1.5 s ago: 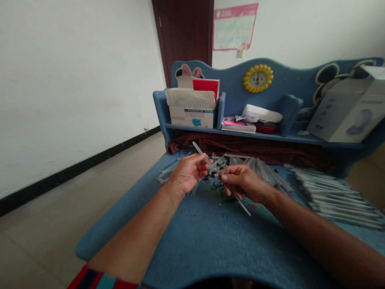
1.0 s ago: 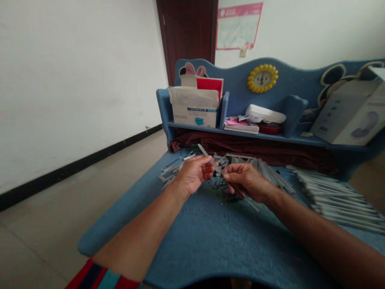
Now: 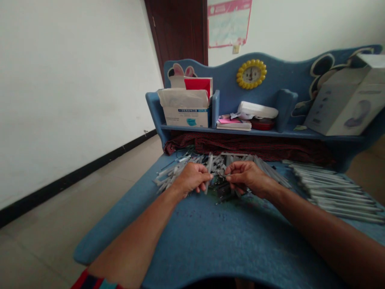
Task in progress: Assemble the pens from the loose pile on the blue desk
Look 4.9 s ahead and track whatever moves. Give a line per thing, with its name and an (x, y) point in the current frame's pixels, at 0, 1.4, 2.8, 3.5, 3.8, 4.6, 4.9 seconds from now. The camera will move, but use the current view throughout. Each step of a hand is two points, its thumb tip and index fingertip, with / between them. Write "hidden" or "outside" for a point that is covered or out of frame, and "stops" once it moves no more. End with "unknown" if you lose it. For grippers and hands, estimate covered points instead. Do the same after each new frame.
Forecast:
grey pen: (209, 173) (189, 157) (201, 161) (183, 150) (187, 151) (178, 146) (182, 148)
thin pen ink refill: (248, 191) (244, 204) (214, 172) (197, 151) (198, 153) hidden hidden
left hand: (213, 177)/(209, 181) (195, 158)/(190, 163) (204, 161)/(205, 163) (183, 150)/(185, 149) (186, 151)/(188, 151) (177, 146)/(179, 146) (181, 148)/(183, 149)
right hand: (225, 179)/(227, 176) (220, 193)/(222, 189) (210, 178)/(211, 168) (222, 135)/(207, 143) (205, 150)/(203, 148) (203, 179)/(203, 181) (205, 179)/(203, 179)

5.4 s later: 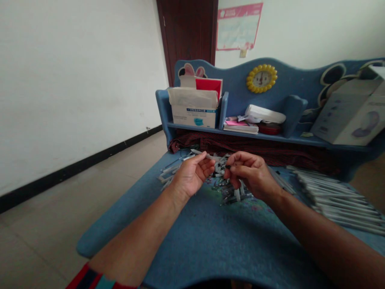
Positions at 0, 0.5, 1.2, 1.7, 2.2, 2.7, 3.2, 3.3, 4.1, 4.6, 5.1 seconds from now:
small black pen end cap: (227, 167) (222, 167) (223, 167) (220, 165) (220, 167) stops
right hand: (230, 170)/(228, 166) (224, 169)/(225, 164) (224, 171)/(225, 165) (223, 167)/(224, 174) (221, 166)/(221, 177) (218, 168)/(222, 176) (220, 167)/(222, 179) (221, 165)/(221, 176) (217, 170)/(222, 175) (218, 169)/(222, 176) (218, 170)/(222, 178)

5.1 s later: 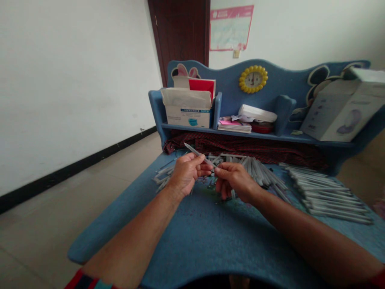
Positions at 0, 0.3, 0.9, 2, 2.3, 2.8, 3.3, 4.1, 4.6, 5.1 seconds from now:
grey pen: hidden hidden hidden hidden (255, 176) (246, 199) (255, 192) (258, 177) (256, 179) (257, 181)
left hand: (205, 157)/(205, 158) (205, 157)/(206, 158) (208, 156)/(208, 158) (224, 169)/(221, 177) (222, 175)/(220, 177) (207, 168)/(208, 170) (223, 174)/(222, 177) (233, 176)/(232, 176) (231, 179)/(235, 178) (235, 182)/(237, 183)
right hand: (213, 170)/(216, 177) (214, 169)/(216, 177) (210, 168)/(214, 177) (292, 177)/(297, 184) (275, 187)/(282, 198) (269, 205)/(271, 214) (280, 194)/(275, 200) (283, 182)/(278, 187) (281, 184)/(278, 189) (280, 183)/(282, 194)

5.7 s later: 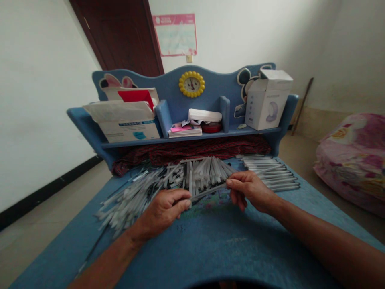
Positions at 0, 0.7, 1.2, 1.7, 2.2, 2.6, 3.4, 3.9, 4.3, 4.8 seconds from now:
grey pen: (209, 192) (209, 192) (209, 189) (209, 189) (207, 195) (208, 196) (206, 200) (202, 198) (201, 196) (260, 164)
left hand: (190, 203)/(193, 204) (190, 202)/(193, 205) (190, 200)/(192, 202) (193, 201)/(195, 202) (192, 205)/(194, 209) (194, 207)/(196, 212) (199, 214)/(197, 220) (195, 208)/(195, 213) (194, 205)/(194, 210) (186, 196)/(187, 194)
right hand: (224, 182)/(232, 192) (224, 181)/(231, 191) (226, 178)/(228, 187) (226, 179)/(227, 185) (225, 184)/(227, 192) (225, 184)/(226, 193) (219, 187)/(220, 198) (217, 188)/(217, 197) (218, 186)/(221, 193) (244, 162)/(246, 162)

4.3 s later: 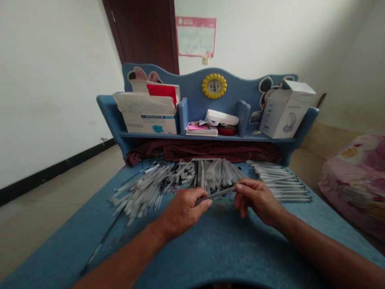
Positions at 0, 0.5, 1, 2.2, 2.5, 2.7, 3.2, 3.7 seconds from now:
grey pen: (218, 193) (276, 171) hidden hidden hidden hidden hidden hidden
left hand: (210, 202)/(209, 206) (201, 192)/(202, 191) (203, 195)/(203, 195) (204, 197)/(204, 198) stops
right hand: (236, 186)/(237, 194) (260, 166)/(260, 167) (258, 180)/(261, 184) (246, 181)/(244, 180) (238, 183)/(240, 184) (232, 182)/(237, 185) (236, 172)/(238, 178) (239, 169)/(234, 169)

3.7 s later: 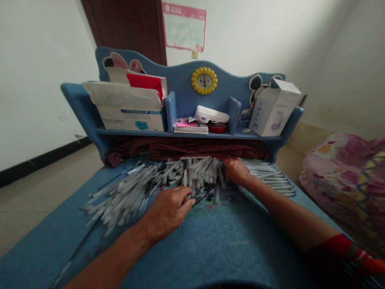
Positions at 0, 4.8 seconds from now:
right hand: (229, 169)/(225, 168) (221, 202)/(227, 209)

